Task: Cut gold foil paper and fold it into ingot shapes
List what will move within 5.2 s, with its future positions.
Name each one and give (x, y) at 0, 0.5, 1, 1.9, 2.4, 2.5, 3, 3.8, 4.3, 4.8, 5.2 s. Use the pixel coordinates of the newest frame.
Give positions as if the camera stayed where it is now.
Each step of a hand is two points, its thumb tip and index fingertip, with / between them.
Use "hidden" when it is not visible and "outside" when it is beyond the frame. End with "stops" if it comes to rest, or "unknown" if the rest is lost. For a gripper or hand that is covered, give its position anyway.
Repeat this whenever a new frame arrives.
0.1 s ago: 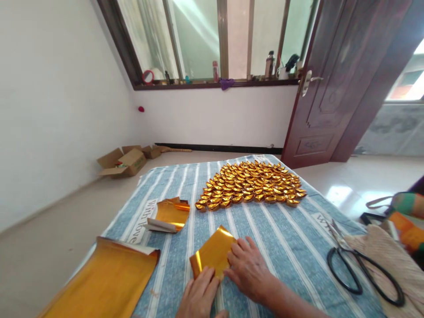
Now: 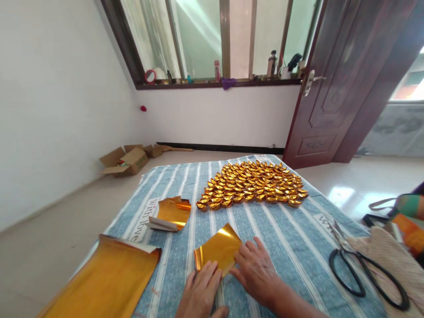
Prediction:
small gold foil paper sheet: (218, 252) (225, 254) (231, 254) (233, 248) (241, 268) (242, 270) (244, 267) (238, 255) (261, 232) (257, 238) (259, 243)
left hand: (215, 311)/(223, 275) (215, 300)/(226, 276) (211, 290)/(229, 268) (219, 256)/(225, 257) (220, 256)/(225, 254) (218, 258)/(221, 245) (238, 307)/(244, 279) (233, 272)/(234, 269) outside/(229, 279) (234, 287)/(220, 258) (223, 284)/(208, 260)
right hand: (230, 271)/(234, 263) (239, 286)/(235, 264) (243, 278)/(243, 271) (253, 254)/(249, 256) (256, 248)/(251, 243) (256, 249)/(249, 242) (255, 247)/(250, 243) (255, 261)/(255, 268) (272, 228)/(273, 229) (268, 234)/(267, 235) (268, 239)/(267, 238)

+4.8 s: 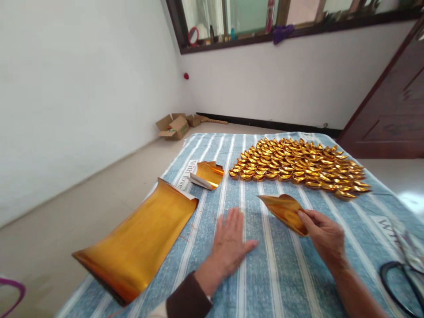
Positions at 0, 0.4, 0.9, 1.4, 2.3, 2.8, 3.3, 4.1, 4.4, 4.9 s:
small gold foil paper sheet: (286, 212) (288, 217) (267, 220) (266, 209) (262, 214) stops
left hand: (253, 242)/(243, 217) (244, 237)/(233, 216) (257, 232)/(256, 209) (245, 213)/(253, 211) (247, 219)/(251, 218) (271, 253)/(271, 229) (273, 255)/(271, 224) (275, 254)/(271, 223) (275, 253)/(271, 222) (271, 257)/(270, 224)
right hand: (298, 212)/(296, 212) (298, 216)/(296, 214) (284, 229)/(276, 230) (293, 224)/(282, 220) (278, 224)/(275, 219) (277, 218)/(278, 204) (279, 217)/(275, 210) (279, 217)/(273, 217) (278, 217)/(273, 219) (275, 219)/(274, 219)

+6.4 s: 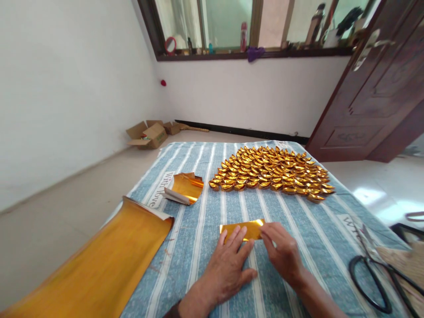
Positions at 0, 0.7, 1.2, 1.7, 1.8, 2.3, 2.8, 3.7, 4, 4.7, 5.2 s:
left hand: (251, 275)/(255, 242) (227, 262)/(236, 245) (220, 261)/(228, 252) (224, 263)/(232, 245) (224, 262)/(232, 246) (233, 266)/(241, 259) (233, 249)/(237, 252) (232, 241)/(233, 240) (249, 272)/(250, 250) stops
right hand: (266, 232)/(259, 235) (255, 235)/(253, 240) (252, 241)/(250, 241) (251, 243)/(254, 246) (251, 241)/(254, 246) (243, 253)/(248, 257) (245, 249)/(248, 257) (248, 240)/(249, 251) stops

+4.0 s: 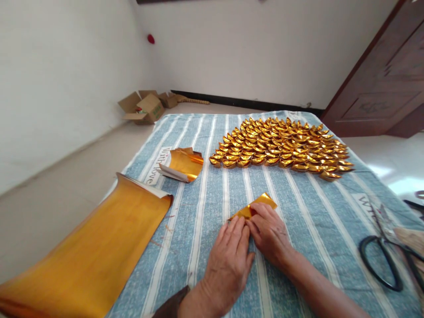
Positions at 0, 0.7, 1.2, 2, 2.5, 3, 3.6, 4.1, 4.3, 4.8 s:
left hand: (250, 249)/(252, 229) (250, 251)/(249, 226) (250, 250)/(250, 226) (250, 250)/(250, 225) (250, 251)/(249, 225) (248, 252)/(249, 223) (244, 251)/(245, 219) (245, 257)/(246, 222) (243, 257)/(244, 223) (236, 246)/(238, 222)
right hand: (251, 219)/(250, 228) (251, 219)/(250, 229) (251, 219)/(250, 229) (251, 219)/(249, 228) (251, 219)/(250, 228) (250, 222)/(248, 228) (247, 230)/(243, 223) (249, 230)/(242, 225) (250, 230)/(242, 225) (253, 231)/(250, 233)

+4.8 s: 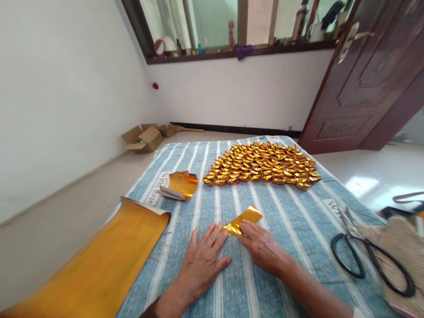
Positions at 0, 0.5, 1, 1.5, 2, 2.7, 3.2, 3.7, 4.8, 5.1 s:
small gold foil paper sheet: (242, 222) (241, 223) (236, 225) (233, 236) (235, 235) (231, 232) (231, 230) (230, 232) (233, 226) (234, 227)
left hand: (228, 257)/(230, 234) (227, 247)/(225, 228) (228, 228)/(232, 213) (229, 220)/(243, 219) (232, 234)/(241, 224) (223, 261)/(229, 245) (222, 248)/(226, 245) (224, 249)/(224, 248) (220, 233)/(217, 240) (221, 231)/(217, 239)
right hand: (242, 240)/(240, 244) (241, 242)/(238, 244) (239, 245)/(236, 253) (243, 234)/(236, 233) (241, 234)/(238, 238) (235, 240)/(237, 236) (234, 241)/(237, 236) (234, 241)/(238, 239) (239, 240)/(226, 232) (240, 240)/(228, 234)

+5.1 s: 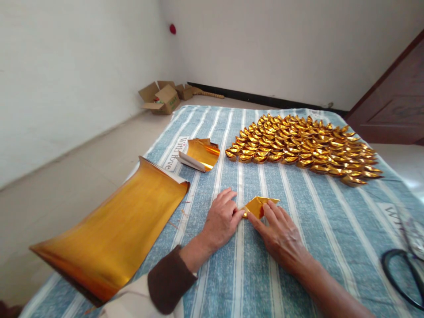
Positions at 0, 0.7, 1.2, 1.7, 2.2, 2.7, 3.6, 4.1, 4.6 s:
left hand: (242, 210)/(237, 217) (241, 209)/(237, 215) (240, 209)/(238, 214) (240, 209)/(237, 214) (240, 210)/(238, 212) (257, 256)/(253, 227) (258, 256)/(253, 226) (258, 258)/(253, 223) (258, 260)/(251, 221)

